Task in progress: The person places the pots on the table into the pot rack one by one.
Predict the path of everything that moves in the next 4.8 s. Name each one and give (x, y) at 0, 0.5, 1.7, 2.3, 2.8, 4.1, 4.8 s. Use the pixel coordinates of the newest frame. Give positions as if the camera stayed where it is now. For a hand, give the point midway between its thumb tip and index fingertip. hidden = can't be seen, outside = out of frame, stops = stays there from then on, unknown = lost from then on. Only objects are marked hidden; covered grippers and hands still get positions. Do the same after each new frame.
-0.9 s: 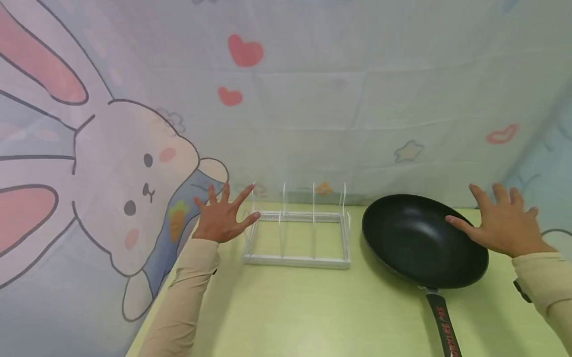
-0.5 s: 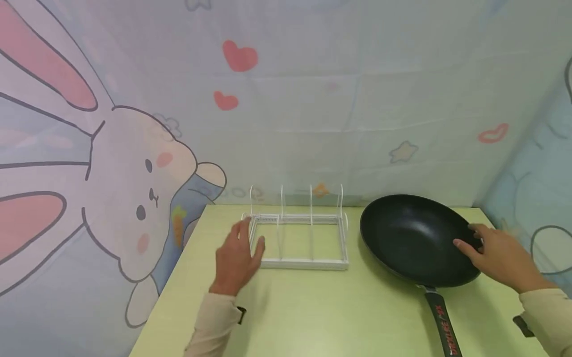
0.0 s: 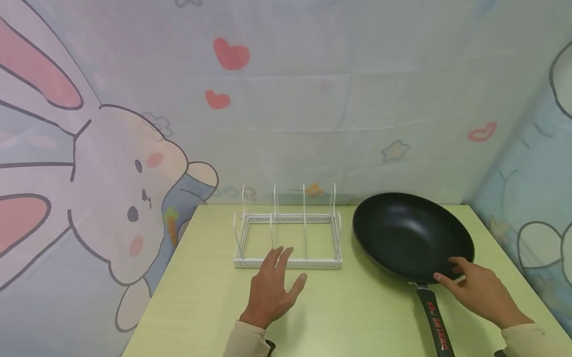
black wok with handle: (413, 238) (413, 238) (413, 237) (413, 237) (412, 237) (411, 203) (406, 170)
left hand: (296, 257) (312, 262) (395, 307) (429, 317) (433, 320) (416, 296) (400, 286)
right hand: (431, 262) (421, 278) (409, 286) (407, 288) (407, 288) (398, 263) (389, 243)

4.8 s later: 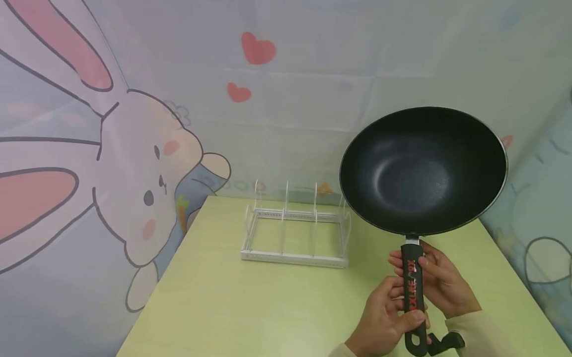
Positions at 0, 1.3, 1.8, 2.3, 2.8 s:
black wok with handle: (423, 173) (351, 151) (342, 168) (332, 184) (327, 199)
left hand: (410, 287) (337, 278) (320, 287) (314, 295) (309, 305)
right hand: (401, 244) (333, 240) (320, 251) (312, 260) (309, 270)

